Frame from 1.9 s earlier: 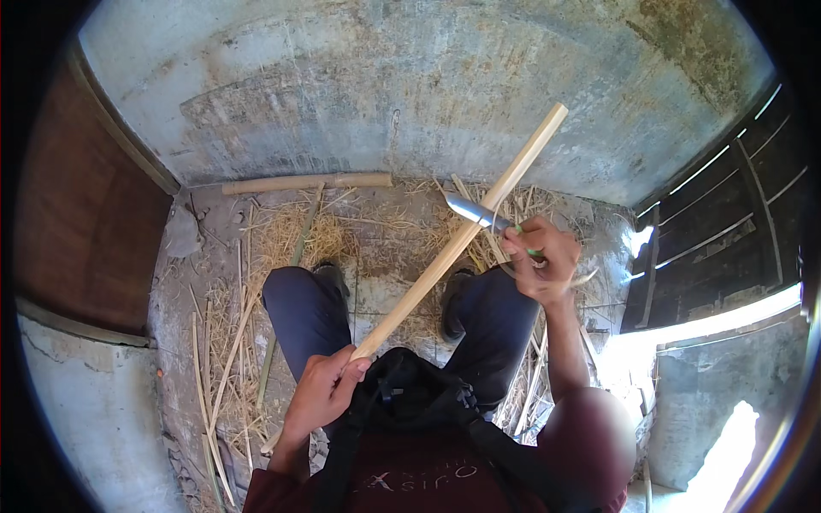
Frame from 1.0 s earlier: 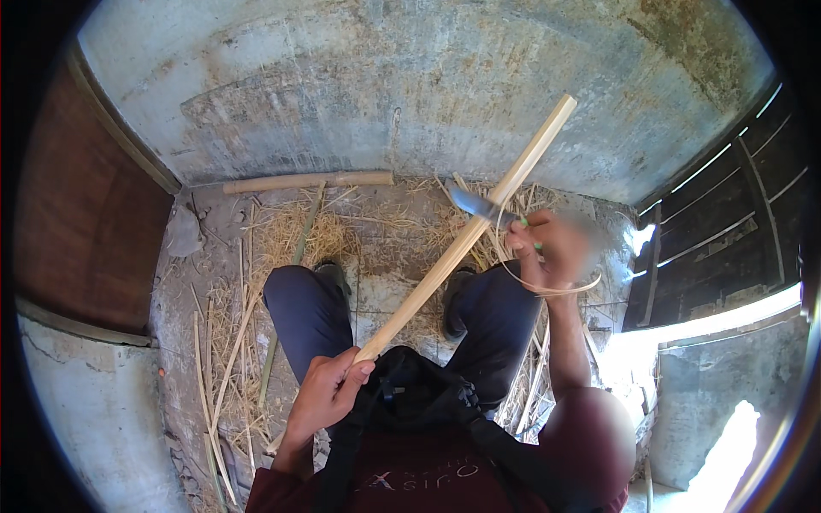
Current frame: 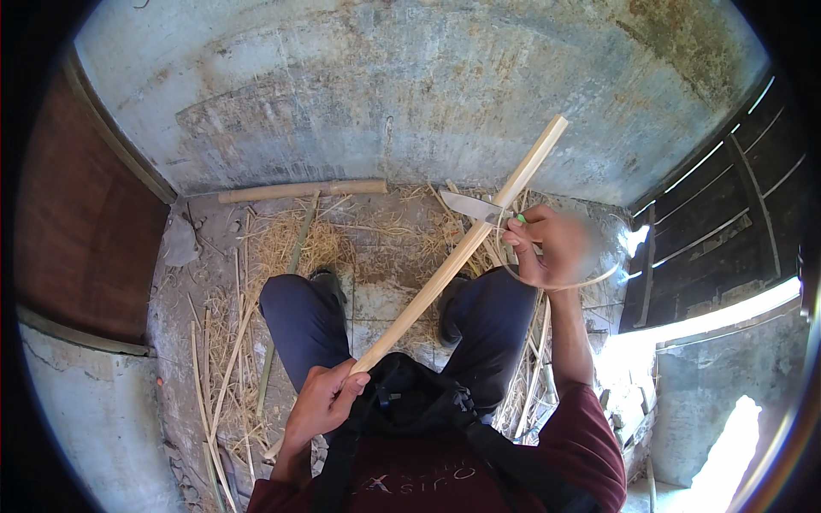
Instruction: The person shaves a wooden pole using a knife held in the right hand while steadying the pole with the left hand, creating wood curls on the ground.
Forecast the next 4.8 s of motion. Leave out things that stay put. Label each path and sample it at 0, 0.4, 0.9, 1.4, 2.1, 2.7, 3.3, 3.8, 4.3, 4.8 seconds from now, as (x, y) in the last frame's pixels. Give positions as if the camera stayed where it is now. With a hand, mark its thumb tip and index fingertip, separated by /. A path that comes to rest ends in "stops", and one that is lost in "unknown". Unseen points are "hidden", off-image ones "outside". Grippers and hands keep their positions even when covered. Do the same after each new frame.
long pale wooden pole: (452, 265) (444, 262) (399, 284) (383, 250) (452, 230) (455, 229) (451, 234) (457, 235) (458, 238) (437, 254)
knife with green handle: (494, 213) (501, 197) (594, 169) (583, 181) (402, 306) (414, 303) (454, 251) (419, 297) (440, 276) (477, 224)
left hand: (367, 375)/(361, 382) (364, 372)/(360, 378) (336, 376)/(331, 393) (336, 344)/(336, 363) (383, 333)/(378, 348) (385, 337)/(378, 355) (380, 346)/(370, 362) (386, 346)/(377, 362) (382, 353)/(372, 368) (369, 365)/(362, 381)
right hand: (499, 231)/(513, 229) (506, 215)/(512, 210) (588, 171)/(590, 179) (580, 196)/(580, 200) (405, 324)/(414, 317) (416, 320)/(425, 312) (455, 270)/(467, 269) (422, 317)/(430, 307) (441, 294)/(454, 284) (484, 234)/(495, 236)

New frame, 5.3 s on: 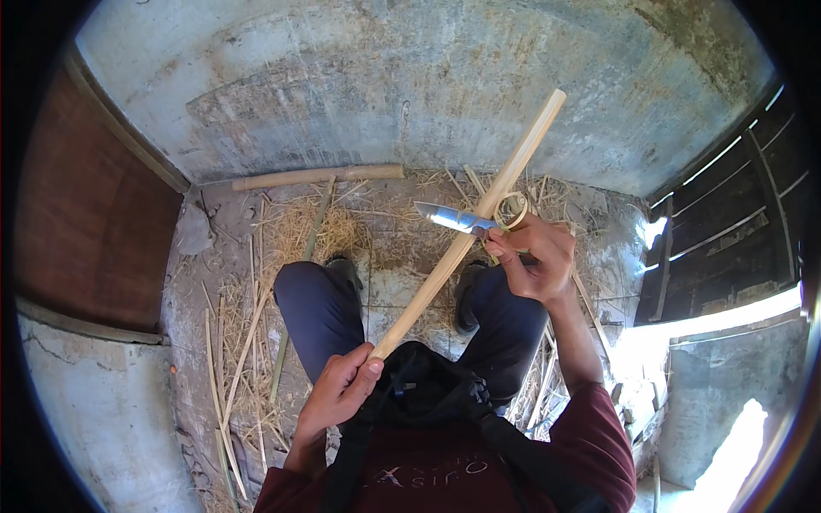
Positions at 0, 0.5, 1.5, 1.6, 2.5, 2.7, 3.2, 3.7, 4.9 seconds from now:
long pale wooden pole: (458, 250) (454, 246) (384, 261) (359, 281) (434, 209) (434, 212) (443, 207) (450, 204) (457, 213)
knife with green handle: (477, 226) (514, 177) (565, 166) (565, 164) (394, 295) (392, 301) (399, 305) stops
left hand: (379, 361)/(371, 377) (374, 368)/(364, 385) (345, 349)/(339, 364) (336, 341)/(329, 349) (370, 325)/(383, 341) (372, 324)/(384, 343) (377, 325)/(389, 344) (375, 324)/(388, 348) (378, 333)/(392, 355)
right hand: (487, 243)/(497, 241) (526, 195)/(535, 197) (569, 171)/(577, 174) (569, 173)/(577, 173) (409, 312)/(416, 304) (408, 319)/(417, 312) (410, 319)/(419, 312) (414, 324)/(422, 318) (420, 316)/(426, 310)

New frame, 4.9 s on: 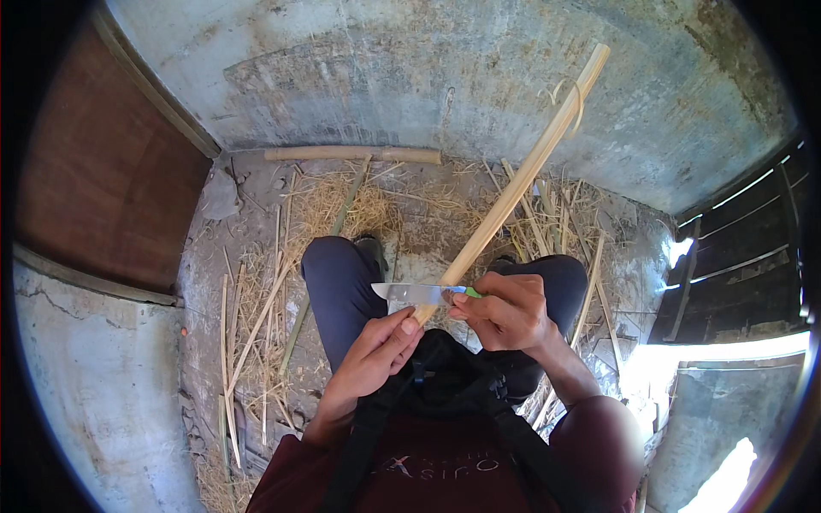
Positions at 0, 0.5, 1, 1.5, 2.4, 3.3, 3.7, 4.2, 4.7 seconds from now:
long pale wooden pole: (504, 205) (494, 221) (502, 222) (495, 240) (510, 212) (493, 246) (495, 227) (503, 227) (485, 239)
knife with green handle: (440, 295) (497, 237) (473, 267) (526, 219) (453, 291) (572, 177) (497, 247) (506, 248) (551, 199)
left hand: (411, 318)/(420, 341) (404, 325)/(405, 354) (411, 328)/(409, 356) (409, 337)/(405, 363) (419, 331)/(410, 354) (405, 350)/(397, 371) (407, 336)/(404, 361) (411, 344)/(406, 357) (398, 355)/(402, 356)
right hand: (455, 305)/(464, 300) (500, 256)/(508, 256) (485, 280)/(491, 278) (523, 238)/(539, 242) (465, 305)/(474, 296) (570, 199)/(580, 208) (501, 263)/(515, 263) (510, 263)/(529, 262) (554, 218)/(566, 222)

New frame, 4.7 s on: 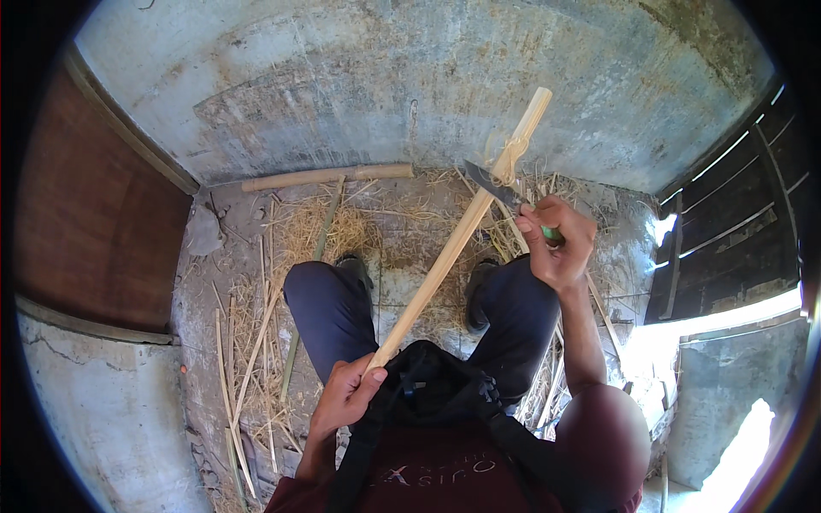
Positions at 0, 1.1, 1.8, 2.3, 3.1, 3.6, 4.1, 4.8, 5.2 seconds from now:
long pale wooden pole: (454, 246) (443, 261) (452, 243) (395, 238) (468, 191) (472, 189) (465, 197) (483, 192) (487, 195)
knife with green handle: (509, 199) (565, 151) (501, 201) (556, 175) (408, 308) (415, 305) (428, 290) (407, 323) (412, 323)
left hand: (383, 369)/(388, 370) (376, 370)/(367, 379) (394, 340)/(387, 352) (367, 325)/(367, 342) (393, 318)/(406, 338) (401, 317)/(401, 341) (396, 320)/(398, 346) (395, 325)/(416, 341) (401, 325)/(417, 342)
right hand: (515, 217)/(528, 220) (570, 160)/(577, 168) (515, 215)/(525, 192) (551, 201)/(566, 189) (419, 327)/(430, 317) (422, 320)/(431, 312) (439, 303)/(446, 302) (416, 338)/(422, 326) (417, 337)/(427, 328)

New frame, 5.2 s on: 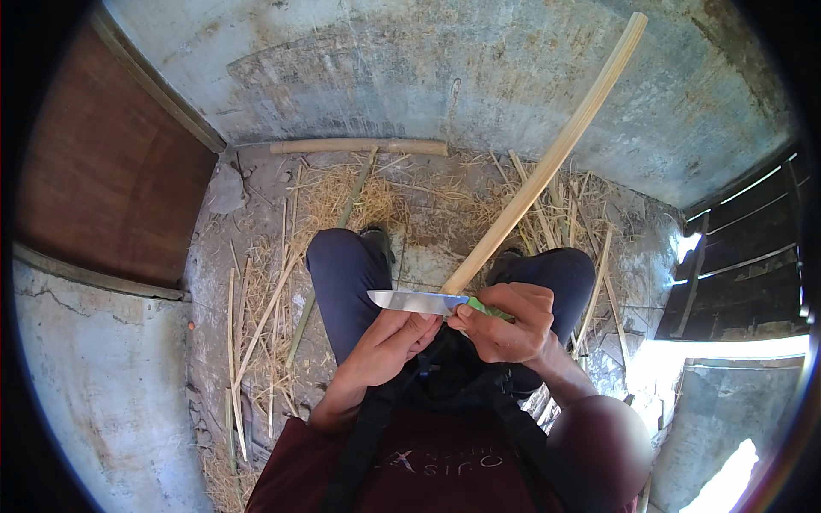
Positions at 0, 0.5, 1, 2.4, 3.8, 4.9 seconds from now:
long pale wooden pole: (536, 182) (508, 183) (523, 190) (528, 197) (505, 228) (472, 224)
knife with green handle: (444, 304) (489, 248) (462, 281) (456, 289) (593, 165) (553, 163)
left hand: (432, 305)/(445, 324) (416, 300)/(415, 337) (436, 311)/(431, 327) (433, 315)/(432, 331) (413, 337)/(408, 352) (408, 312)/(405, 319)
right hand: (446, 319)/(460, 311) (488, 269)/(502, 268) (467, 299)/(477, 289) (463, 305)/(472, 296) (591, 183)/(601, 198) (557, 180)/(563, 177)

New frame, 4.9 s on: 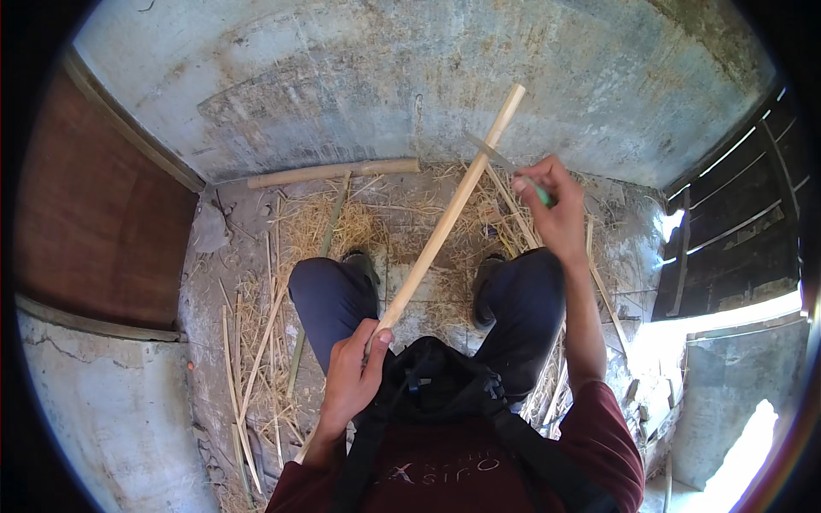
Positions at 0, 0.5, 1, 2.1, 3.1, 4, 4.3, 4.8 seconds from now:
long pale wooden pole: (437, 239) (433, 235) (443, 242) (446, 239) (420, 247) (471, 187) (486, 182) (492, 178)
knife with green handle: (509, 167) (473, 212) (499, 179) (507, 170) (583, 109) (446, 264) (440, 280) (454, 270)
left hand: (386, 332)/(385, 338) (385, 330)/(387, 338) (383, 342)/(381, 348) (379, 346)/(373, 358) (364, 353)/(360, 369) (402, 302)/(416, 307) (414, 303)/(428, 295) (416, 307)/(424, 294)
right hand: (516, 183)/(521, 178) (483, 225)/(491, 215) (502, 197)/(511, 191) (509, 192)/(516, 186) (577, 118)/(586, 126) (449, 286)/(458, 273) (443, 300)/(450, 288) (455, 287)/(463, 277)

